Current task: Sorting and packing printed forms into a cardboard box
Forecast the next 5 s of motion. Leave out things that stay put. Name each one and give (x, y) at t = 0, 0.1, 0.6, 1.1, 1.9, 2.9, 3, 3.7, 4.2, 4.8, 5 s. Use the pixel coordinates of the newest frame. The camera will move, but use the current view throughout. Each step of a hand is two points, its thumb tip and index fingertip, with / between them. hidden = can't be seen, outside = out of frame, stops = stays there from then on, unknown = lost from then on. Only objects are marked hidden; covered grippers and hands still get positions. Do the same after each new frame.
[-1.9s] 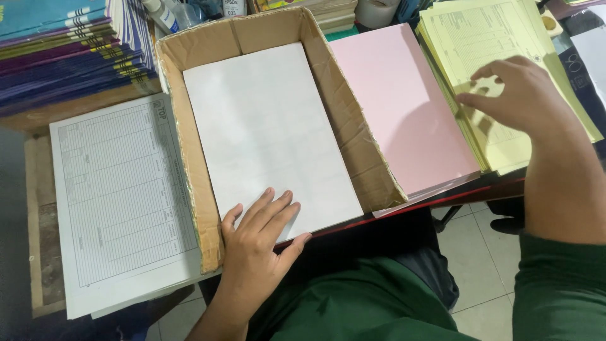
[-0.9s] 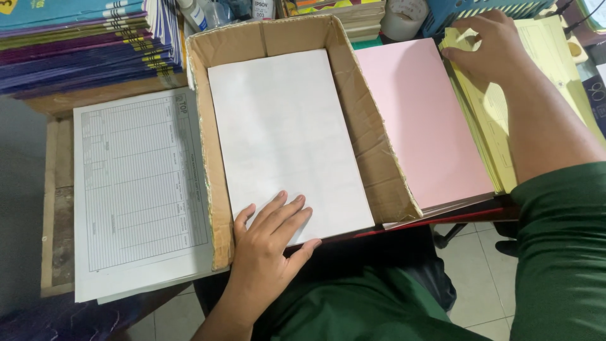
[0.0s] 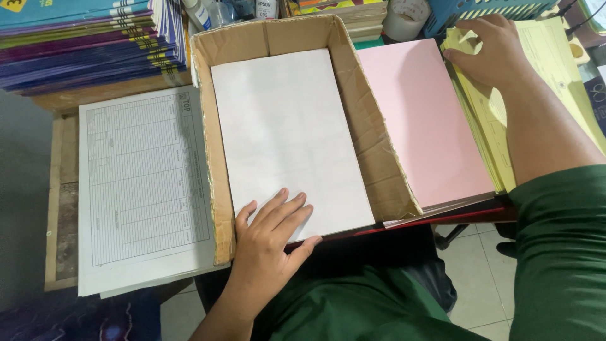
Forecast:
yellow printed form: (544, 81) (545, 81) (548, 85) (546, 86) (544, 86) (542, 86) (542, 86) (542, 87) (536, 115) outside (595, 194)
left hand: (318, 239)/(311, 212) (318, 239)/(311, 212) (318, 241)/(311, 214) (319, 243)/(311, 214) (318, 241)/(311, 214) (318, 242)/(311, 214) (318, 242)/(311, 214) (318, 243)/(311, 216) (319, 241)/(313, 214) (382, 224)/(392, 213) (362, 217)/(364, 201)
right hand: (448, 51)/(457, 26) (448, 51)/(458, 24) (452, 47)/(463, 31) (449, 41)/(462, 30) (452, 42)/(458, 29) (454, 37)/(462, 39) (456, 38)/(463, 40) (460, 40)/(456, 36) (581, 19)/(560, 12) (422, 285)/(396, 277) (486, 218)/(541, 227)

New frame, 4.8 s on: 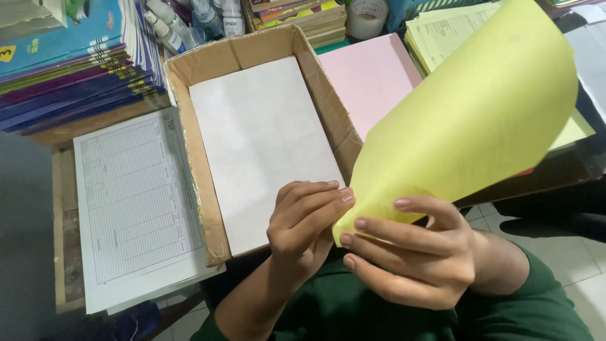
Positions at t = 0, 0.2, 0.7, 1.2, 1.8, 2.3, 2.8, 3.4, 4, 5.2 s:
yellow printed form: (469, 114) (443, 152) (306, 136) (272, 130) (277, 160) (265, 159) (257, 153) stops
open cardboard box: (270, 142) (270, 142) (270, 142) (270, 142) (270, 142) (270, 142) (270, 142) (270, 142) (256, 138) (261, 142)
left hand: (340, 211)/(349, 201) (322, 208)/(322, 192) (210, 181)/(208, 177) (193, 186)/(217, 213) (312, 256)/(307, 240) (274, 248)/(277, 245) (266, 241)/(264, 241) (273, 258)/(261, 248) (181, 288)/(163, 209) (295, 233)/(285, 208)
right hand: (373, 261)/(355, 258) (431, 193)/(467, 193) (419, 96)/(449, 16) (373, 121)/(364, 103) (337, 225)/(329, 220) (323, 219)/(319, 219) (309, 224)/(302, 222) (404, 209)/(411, 189) (360, 221)/(355, 164) (383, 196)/(375, 187)

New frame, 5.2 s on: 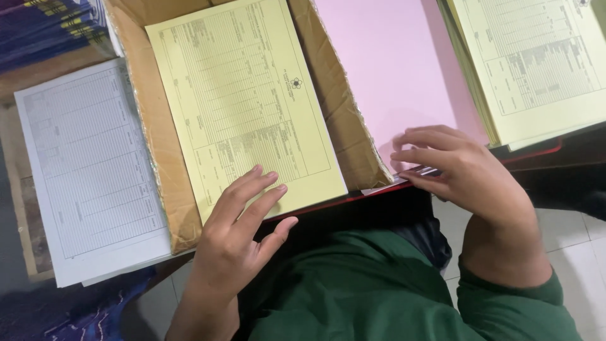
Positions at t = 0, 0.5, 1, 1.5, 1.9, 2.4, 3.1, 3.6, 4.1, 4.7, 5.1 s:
pink paper sheet: (398, 66) (400, 67) (402, 70) (399, 82) (290, 117) (201, 151) (204, 149) (201, 133) (183, 144) stops
open cardboard box: (251, 104) (251, 104) (251, 104) (251, 104) (251, 104) (251, 104) (251, 104) (251, 104) (217, 110) (199, 118) (165, 137)
left hand: (295, 218)/(283, 190) (296, 224)/(284, 186) (297, 225)/(286, 185) (295, 223)/(287, 184) (261, 228)/(199, 158) (225, 237)/(201, 228) (249, 230)/(250, 236) (259, 256)/(249, 246) (208, 271)/(155, 211) (243, 232)/(172, 206) (136, 262)/(112, 223)
right hand: (401, 174)/(392, 163) (399, 172)/(387, 157) (420, 137)/(418, 134) (440, 146)/(468, 140) (302, 275)/(298, 264) (295, 235)/(288, 232) (283, 247)/(279, 241) (275, 224)/(260, 210) (363, 197)/(373, 133) (314, 215)/(373, 153) (354, 204)/(382, 131)

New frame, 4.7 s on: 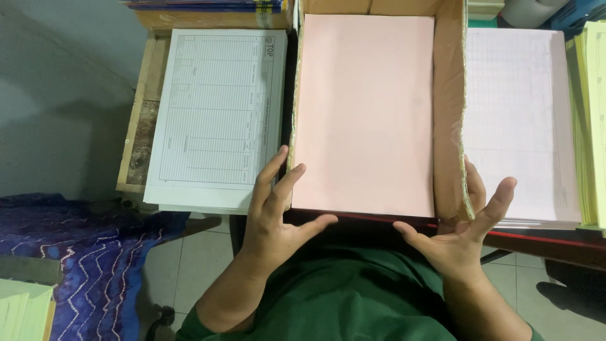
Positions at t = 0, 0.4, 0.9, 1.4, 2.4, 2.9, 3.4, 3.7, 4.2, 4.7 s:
white TOP table form: (222, 117) (222, 117) (220, 121) (220, 121) (295, 110) (348, 133) (347, 101) (352, 109) stops
white typed letter: hidden hidden hidden hidden (179, 123) (179, 123) (179, 123) (179, 123) (197, 118) (199, 118)
open cardboard box: (381, 102) (379, 105) (362, 105) stops
left hand: (335, 217)/(302, 169) (252, 205)/(243, 164) (236, 195)/(232, 162) (243, 193)/(240, 179) (296, 217)/(295, 213) (395, 202)/(393, 211) (362, 178)/(373, 183) (381, 244)/(374, 223) (226, 204)/(219, 140) (216, 178)/(222, 178)
right hand: (398, 228)/(512, 189) (455, 232)/(518, 173) (477, 213)/(525, 163) (475, 210)/(519, 162) (461, 221)/(503, 164) (451, 224)/(494, 167) (454, 226)/(497, 169) (457, 232)/(496, 172) (464, 226)/(493, 165) (471, 219)/(498, 163)

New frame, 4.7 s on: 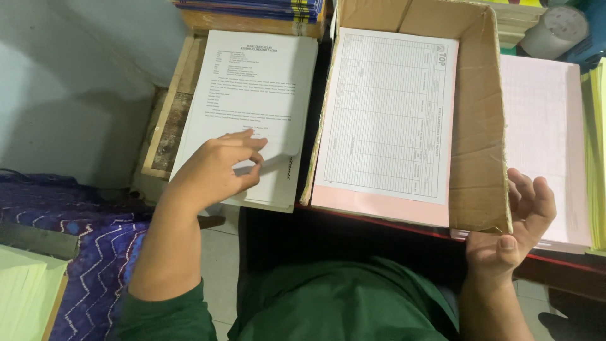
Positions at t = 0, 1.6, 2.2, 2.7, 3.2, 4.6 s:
white typed letter: (248, 112) outside hidden hidden hidden hidden
left hand: (254, 171)/(259, 172) (392, 224)/(388, 211) (390, 216)/(391, 196) (390, 216)/(390, 197) (401, 230)/(397, 205) (341, 250)/(340, 246)
right hand: (508, 236)/(541, 184) outside outside unknown

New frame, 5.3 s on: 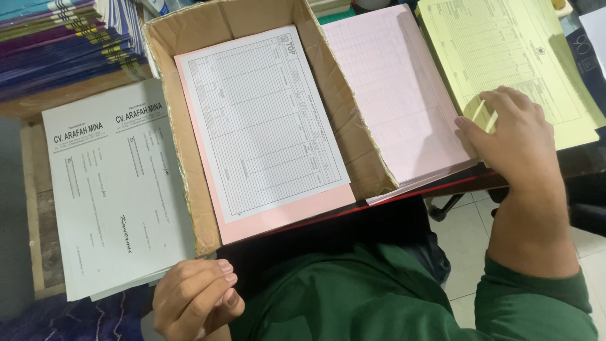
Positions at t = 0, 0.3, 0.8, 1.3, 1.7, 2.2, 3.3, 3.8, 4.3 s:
yellow printed form: (505, 62) (504, 65) (506, 65) (505, 68) (514, 68) (360, 140) (284, 140) (278, 142) (271, 142)
left hand: (231, 284)/(233, 279) (232, 283)/(233, 278) (233, 286)/(236, 276) (234, 288)/(236, 276) (233, 292)/(237, 282) (320, 279)/(308, 269) (273, 219)/(265, 208) (281, 248)/(275, 219) (282, 257)/(284, 235)
right hand: (460, 120)/(482, 95) (468, 126)/(487, 104) (466, 128)/(485, 106) (461, 138)/(482, 107) (512, 139)/(511, 119) (384, 210)/(378, 209) (343, 212)/(351, 215) (305, 221)/(316, 179) (310, 222)/(319, 171)

